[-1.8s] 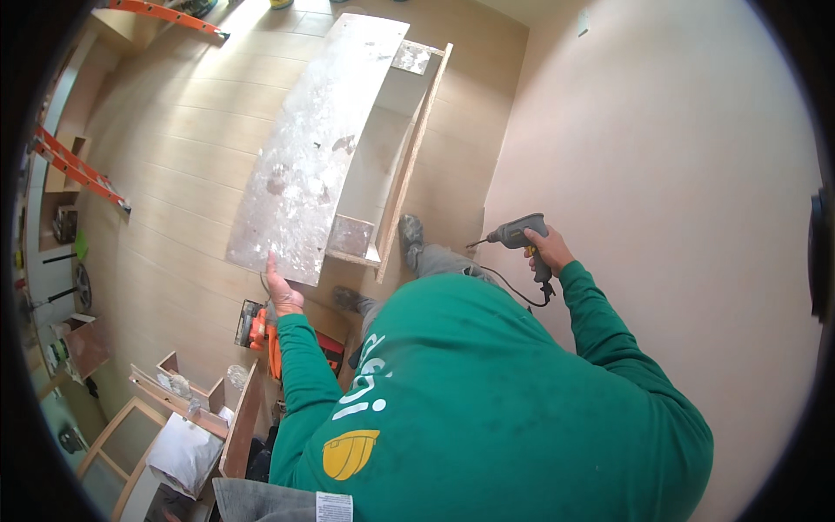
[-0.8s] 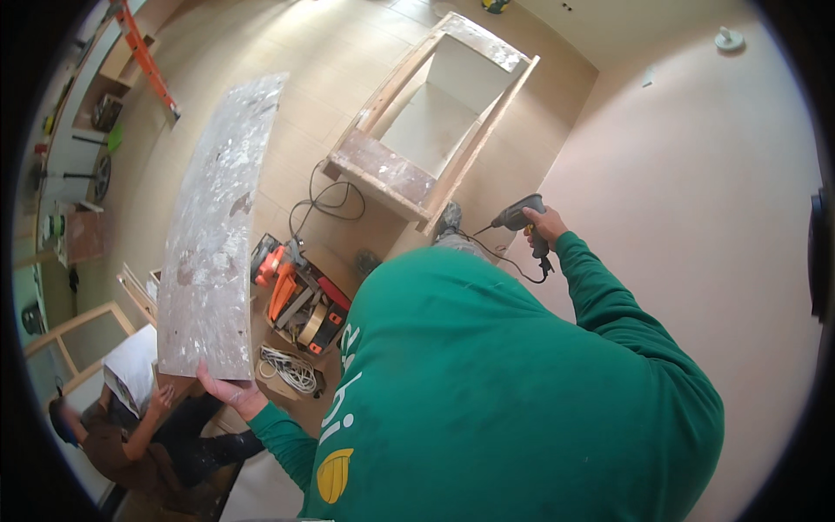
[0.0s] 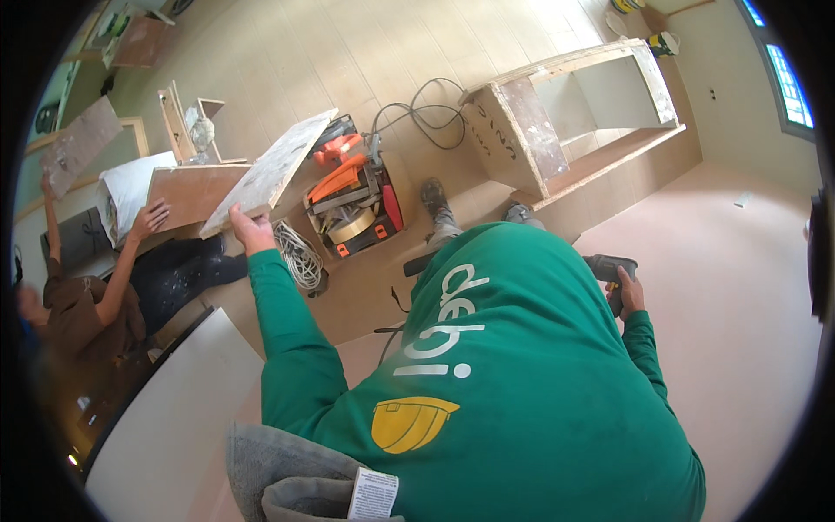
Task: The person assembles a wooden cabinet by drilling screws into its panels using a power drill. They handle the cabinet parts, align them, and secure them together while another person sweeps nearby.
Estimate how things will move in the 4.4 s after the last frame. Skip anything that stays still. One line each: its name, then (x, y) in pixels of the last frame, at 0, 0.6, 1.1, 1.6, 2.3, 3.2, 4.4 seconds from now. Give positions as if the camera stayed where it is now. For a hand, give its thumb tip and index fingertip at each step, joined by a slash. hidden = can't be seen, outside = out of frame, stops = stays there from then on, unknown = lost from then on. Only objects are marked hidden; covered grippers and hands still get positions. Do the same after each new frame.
grey corded power drill: (611, 270) (616, 263) (622, 262) (587, 229) (539, 256) (430, 305) (326, 378)
paint-stained wooden board: (271, 170) (243, 155) (204, 207) (199, 307) (183, 372) (162, 304) (154, 255)
left hand: (235, 202)/(237, 198) (198, 180)/(204, 174) (186, 225)/(190, 220) (177, 329)/(179, 324) (168, 368)/(171, 360) (146, 291)/(139, 279) (142, 224)/(127, 214)
right hand: (621, 265)/(616, 272) (625, 260)/(619, 266) (617, 257)/(615, 263) (591, 224)/(590, 228) (541, 252)/(545, 253) (426, 302)/(436, 302) (323, 384)/(334, 384)

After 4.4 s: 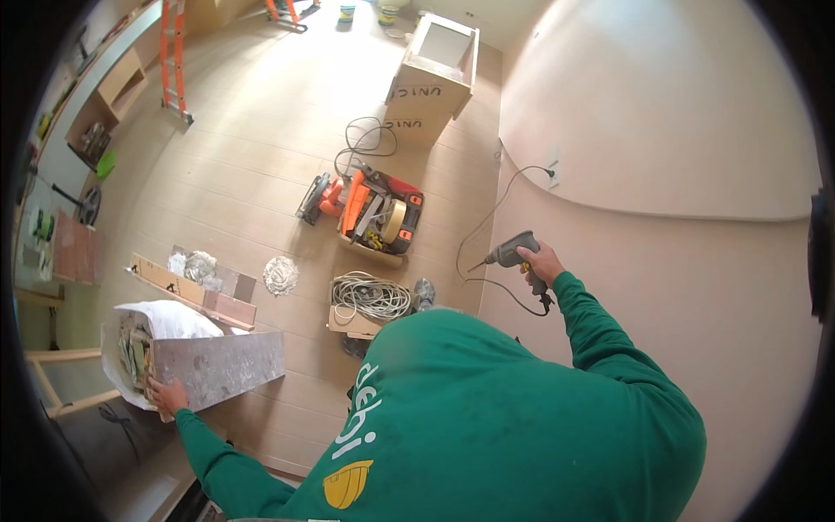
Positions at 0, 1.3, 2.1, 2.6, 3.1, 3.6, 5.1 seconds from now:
grey corded power drill: (517, 251) (561, 159) (546, 110) (536, 104) (530, 108) (476, 96) (457, 95)
paint-stained wooden board: (219, 367) hidden hidden hidden (497, 69) hidden hidden
wooden cabinet: (433, 78) (433, 78) (433, 65) (431, 67) (394, 65) (385, 58) (385, 56)
left hand: (174, 380)/(148, 375) (416, 141)/(401, 141) (471, 95)/(459, 86) (466, 97)/(456, 93) (412, 71)/(404, 68) (411, 63)/(399, 60) (420, 56)/(405, 56)
right hand: (522, 250)/(526, 252) (561, 158)/(564, 163) (550, 109)/(551, 116) (540, 102)/(541, 110) (536, 106)/(532, 113) (485, 98)/(476, 102) (464, 96)/(455, 102)

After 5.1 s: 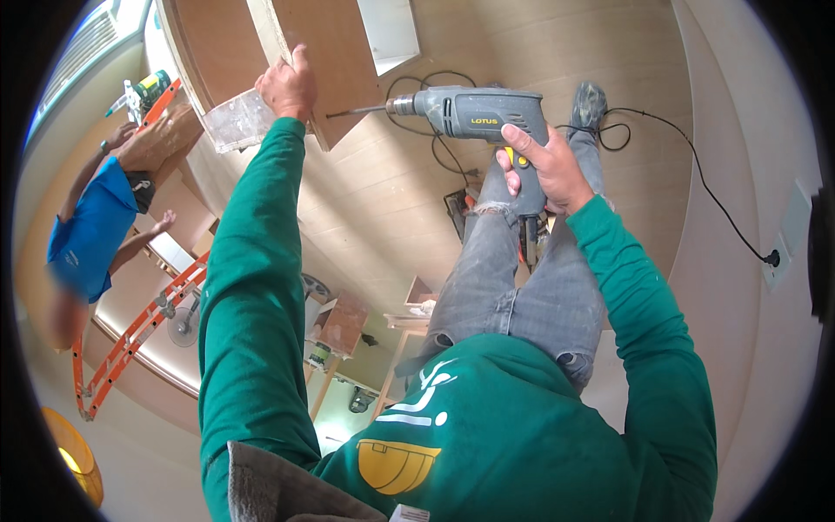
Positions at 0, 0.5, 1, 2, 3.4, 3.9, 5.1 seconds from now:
grey corded power drill: (485, 115) (506, 117) (512, 114) (499, 103) (501, 95) (505, 98) (564, 102)
wooden cabinet: (280, 52) (284, 46) (296, 46) (303, 45) (302, 49) (296, 43) (296, 99)
left hand: (300, 44)/(292, 63) (296, 49)/(285, 65) (331, 127)/(331, 103) (334, 68)/(328, 68) (337, 67)/(331, 68) (330, 70)/(324, 69) (397, 76)/(385, 79)
right hand: (508, 129)/(501, 132) (532, 127)/(515, 131) (542, 121)/(523, 128) (515, 108)/(502, 117) (519, 95)/(505, 109) (521, 97)/(506, 110) (589, 108)/(572, 117)

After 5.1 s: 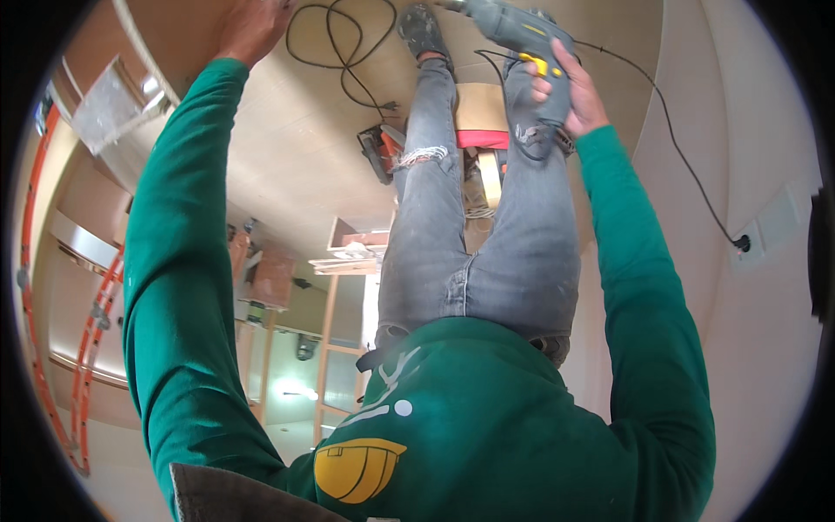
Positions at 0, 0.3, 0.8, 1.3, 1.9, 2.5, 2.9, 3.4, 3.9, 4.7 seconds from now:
grey corded power drill: (524, 31) (514, 12) outside outside hidden outside hidden hidden hidden hidden
wooden cabinet: (150, 65) (134, 72) (111, 83) (88, 96) (88, 96) (88, 96) (127, 79) (91, 58) (83, 55) hidden
left hand: (295, 0)/(279, 7) (323, 93)/(330, 93) (440, 205)/(445, 201) (462, 196)/(462, 200) (291, 144)/(296, 135) (185, 67)/(218, 55) outside outside outside outside
right hand: (559, 44)/(531, 50) (555, 13)/(528, 27) outside outside unknown

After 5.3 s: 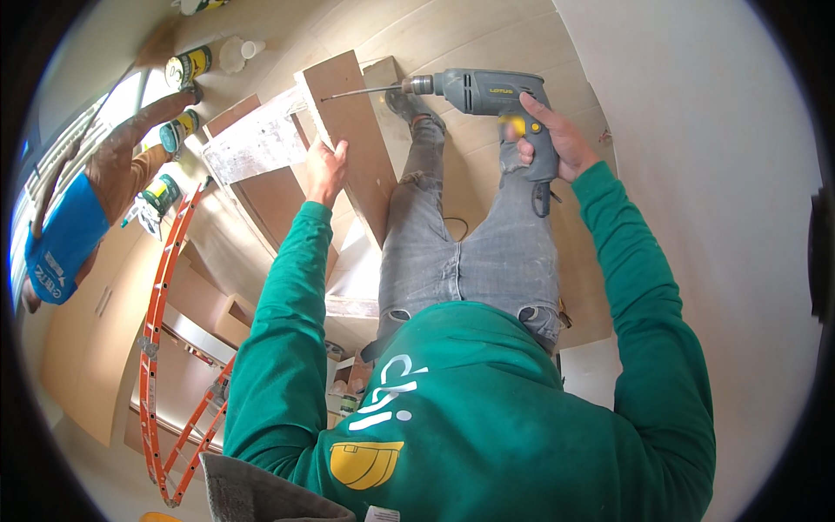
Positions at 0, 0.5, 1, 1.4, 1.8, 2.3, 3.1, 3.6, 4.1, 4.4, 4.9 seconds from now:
grey corded power drill: (496, 93) (495, 92) (486, 88) (472, 86) (473, 72) (477, 64) (472, 78) (478, 53) (473, 50) (478, 61) (474, 105)
wooden cabinet: (311, 185) (314, 181) (321, 168) (321, 163) (320, 161) (317, 162) (319, 159) (321, 158) (326, 156) (325, 154) (329, 146)
left hand: (343, 143)/(336, 131) (338, 142)/(330, 140) (332, 143)/(323, 153) (331, 144)/(322, 143) (331, 146)/(322, 144) (330, 149)/(321, 150) (337, 148)/(326, 161) (334, 147)/(326, 153) (330, 145)/(323, 146) stops
right hand: (527, 94)/(508, 111) (527, 93)/(506, 107) (514, 89)/(494, 100) (495, 86)/(476, 98) (491, 72)/(481, 89) (496, 59)/(481, 78) (487, 86)/(482, 94) (495, 54)/(488, 69) (488, 48)/(482, 59) (493, 64)/(479, 76) (490, 112)/(472, 119)

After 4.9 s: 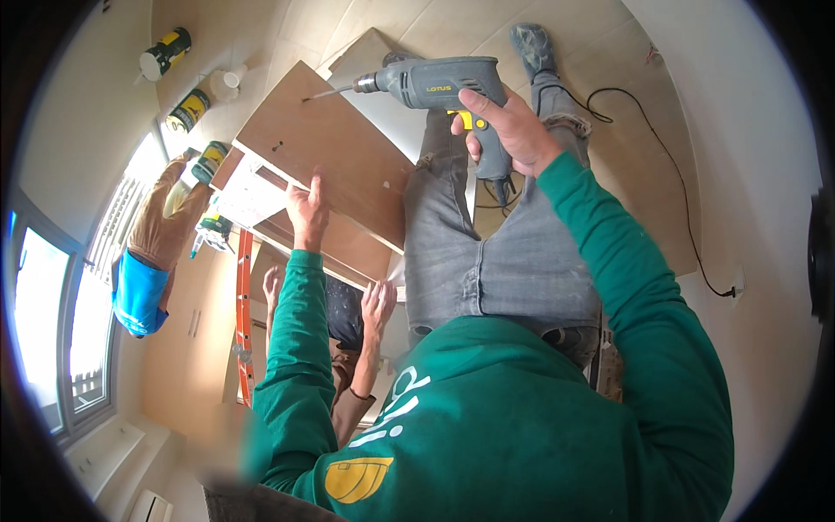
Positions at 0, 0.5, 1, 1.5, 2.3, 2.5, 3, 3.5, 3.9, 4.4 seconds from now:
grey corded power drill: (446, 84) (447, 85) (446, 84) (424, 47) (462, 78) (481, 74) (450, 75) stops
wooden cabinet: (320, 170) (318, 171) (318, 170) (320, 168) (324, 159) (320, 155) stops
left hand: (319, 169)/(315, 166) (316, 171)/(313, 168) (316, 170)/(311, 166) (316, 169)/(314, 166) (309, 176)/(308, 174) (306, 178)/(306, 174) (303, 182)/(304, 177) (306, 181)/(305, 176) stops
right hand: (465, 92)/(456, 98) (465, 95)/(455, 98) (466, 91)/(456, 97) (432, 52)/(438, 60) (476, 84)/(472, 88) (501, 83)/(493, 86) (473, 77)/(457, 84) stops

